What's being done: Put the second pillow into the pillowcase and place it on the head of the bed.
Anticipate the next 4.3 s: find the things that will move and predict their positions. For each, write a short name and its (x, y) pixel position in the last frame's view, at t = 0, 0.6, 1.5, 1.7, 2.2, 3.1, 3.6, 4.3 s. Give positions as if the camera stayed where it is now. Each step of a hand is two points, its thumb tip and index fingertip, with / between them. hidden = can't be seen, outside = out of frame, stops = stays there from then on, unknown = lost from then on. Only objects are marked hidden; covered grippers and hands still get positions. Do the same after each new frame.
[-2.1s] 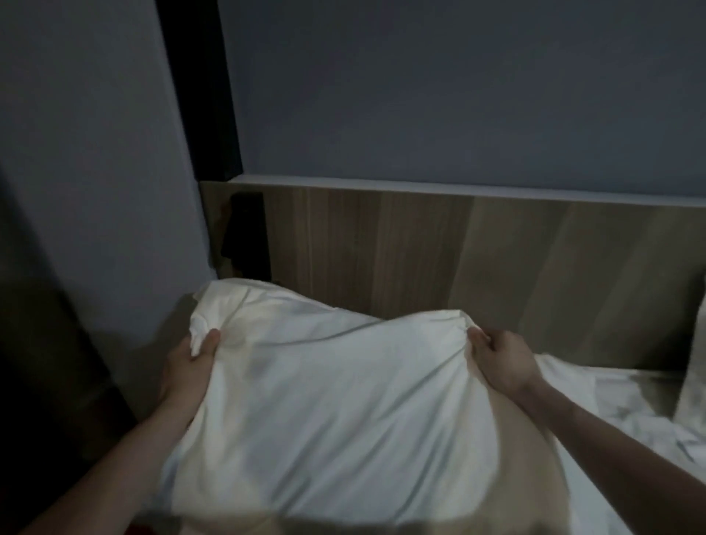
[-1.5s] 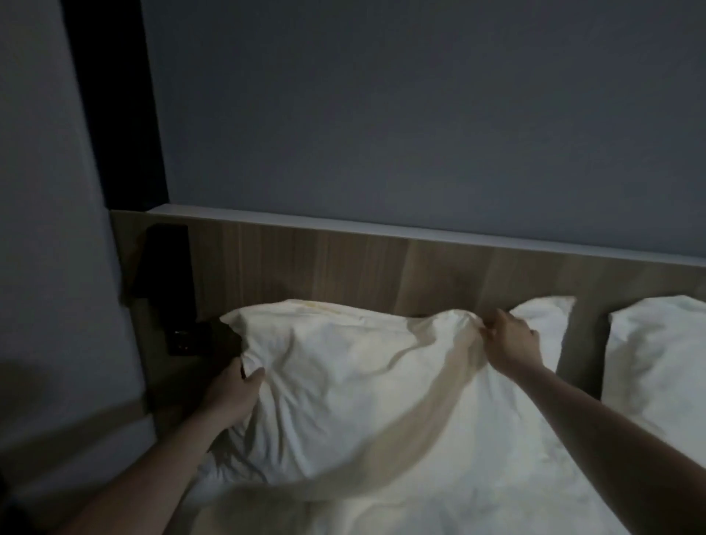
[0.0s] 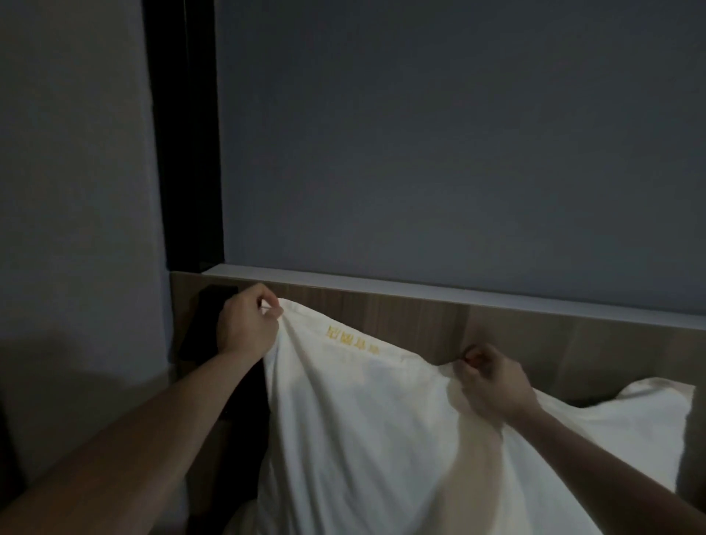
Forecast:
white pillow with gold lettering: (441, 452) (433, 467) (434, 490) (446, 495) (464, 483) (477, 469) (472, 472) (471, 472)
left hand: (278, 308)/(276, 309) (287, 360)/(277, 340) (306, 491)/(279, 451) (365, 419)/(355, 378) (448, 395)/(446, 352) (463, 371)/(453, 369) (470, 374)/(456, 374) (462, 376)/(456, 372)
right hand: (458, 365)/(462, 364) (460, 383)/(470, 365) (527, 485)/(542, 450) (626, 451)/(659, 441) (640, 383)/(664, 373) (679, 380)/outside outside outside

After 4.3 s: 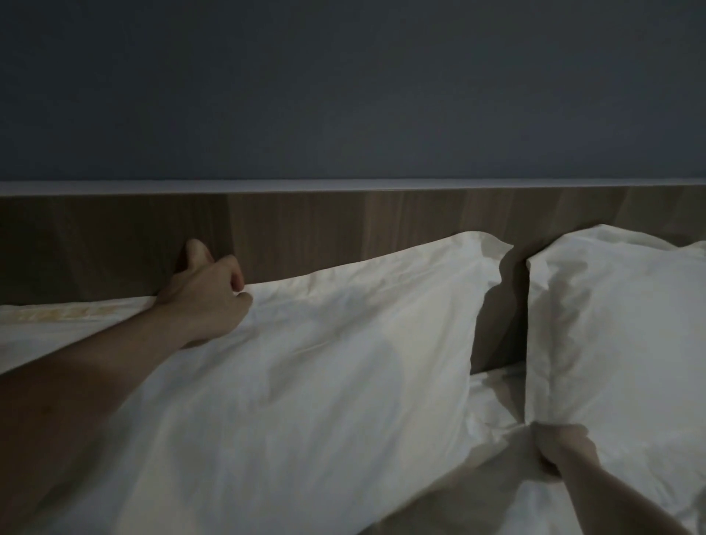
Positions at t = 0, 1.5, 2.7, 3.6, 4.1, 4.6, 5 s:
white pillow with gold lettering: (254, 403) (221, 441) (247, 414) (251, 408) (236, 400) stops
left hand: (244, 292)/(234, 289) (116, 339)/(119, 305) outside outside outside outside unknown
right hand: (535, 436)/(562, 451) (396, 292)/(399, 271) (263, 313)/(259, 307) (249, 354)/(261, 324) outside outside outside

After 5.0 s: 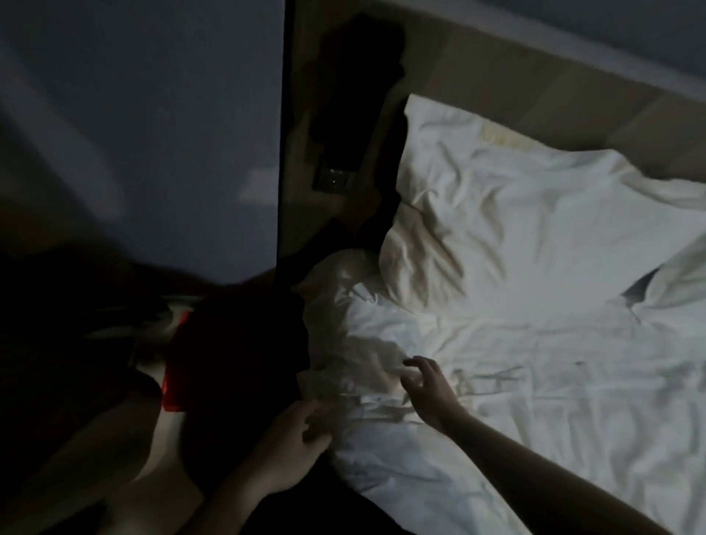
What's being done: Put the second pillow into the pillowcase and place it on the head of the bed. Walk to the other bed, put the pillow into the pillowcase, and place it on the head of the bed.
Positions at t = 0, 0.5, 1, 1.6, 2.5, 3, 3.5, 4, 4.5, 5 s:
left hand: (332, 435)/(332, 411) outside unknown
right hand: (402, 381)/(404, 367) outside unknown

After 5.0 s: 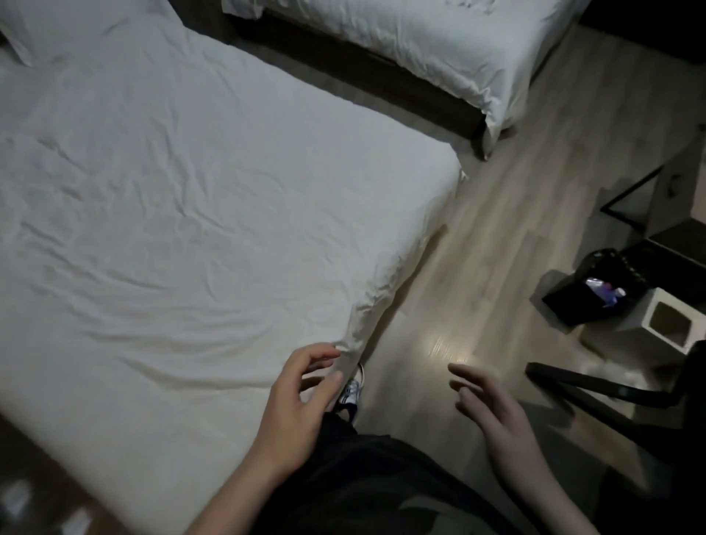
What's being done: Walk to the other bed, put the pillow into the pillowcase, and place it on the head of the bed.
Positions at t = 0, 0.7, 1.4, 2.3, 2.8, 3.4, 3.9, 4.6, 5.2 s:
left hand: (338, 376)/(340, 354) (491, 130)/(488, 125) (546, 27)/(543, 22) outside outside outside outside outside outside
right hand: (460, 395)/(448, 372) (563, 162)/(558, 147) (642, 4)/(617, 27) outside outside outside outside outside outside

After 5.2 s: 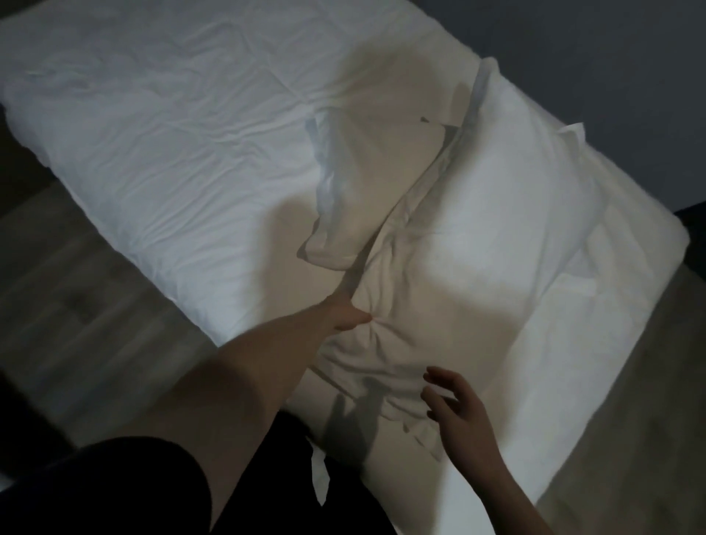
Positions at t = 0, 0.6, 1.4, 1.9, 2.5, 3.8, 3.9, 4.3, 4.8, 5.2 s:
white pillow with gold lettering: (469, 254) (457, 311) (413, 342) (363, 377) (119, 385) outside outside outside outside outside
left hand: (380, 318)/(351, 297) (325, 447)/(314, 432) (153, 481)/(144, 499) outside outside outside outside outside outside outside
right hand: (426, 392)/(426, 373) (444, 346)/(433, 262) (397, 348)/(413, 343) (337, 348)/(365, 366) outside/(26, 373) outside outside outside outside outside

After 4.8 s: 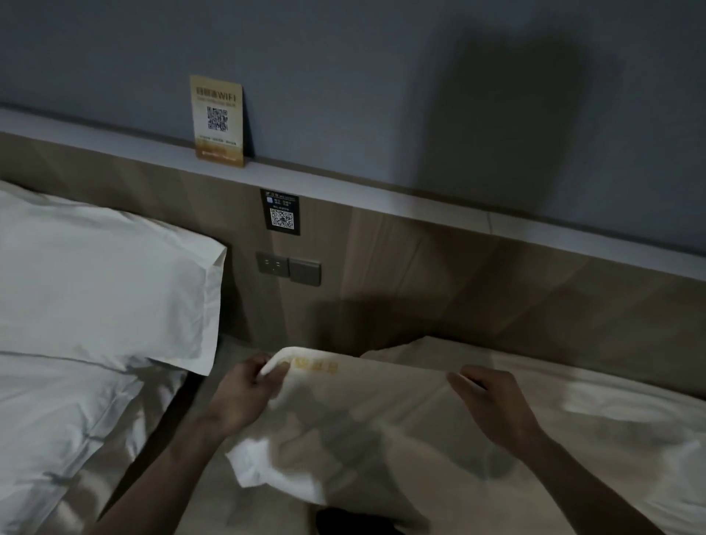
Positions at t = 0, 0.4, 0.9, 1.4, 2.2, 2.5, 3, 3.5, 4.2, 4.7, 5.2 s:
white pillow with gold lettering: (452, 441) (420, 405) (457, 419) (488, 414) (560, 359) (553, 364) (544, 356) (531, 358) (521, 357) (525, 362) (523, 370)
left hand: (287, 360)/(280, 382) (325, 330)/(323, 341) (353, 336)/(352, 344) (367, 305)/(363, 304) (444, 250)/(432, 254) (443, 268)/(430, 267) (428, 251)/(406, 243) (436, 330)/(416, 322) (407, 329)/(407, 344) (413, 331)/(413, 343) (438, 292)/(425, 289)
right hand: (451, 374)/(477, 399) (457, 358)/(465, 376) (498, 369)/(501, 381) (553, 358)/(569, 383) (647, 293)/(656, 313) (619, 308)/(622, 323) (608, 298)/(614, 301) (652, 367)/(674, 372) (658, 370)/(643, 372) (663, 381)/(644, 385) (613, 324)/(632, 309)

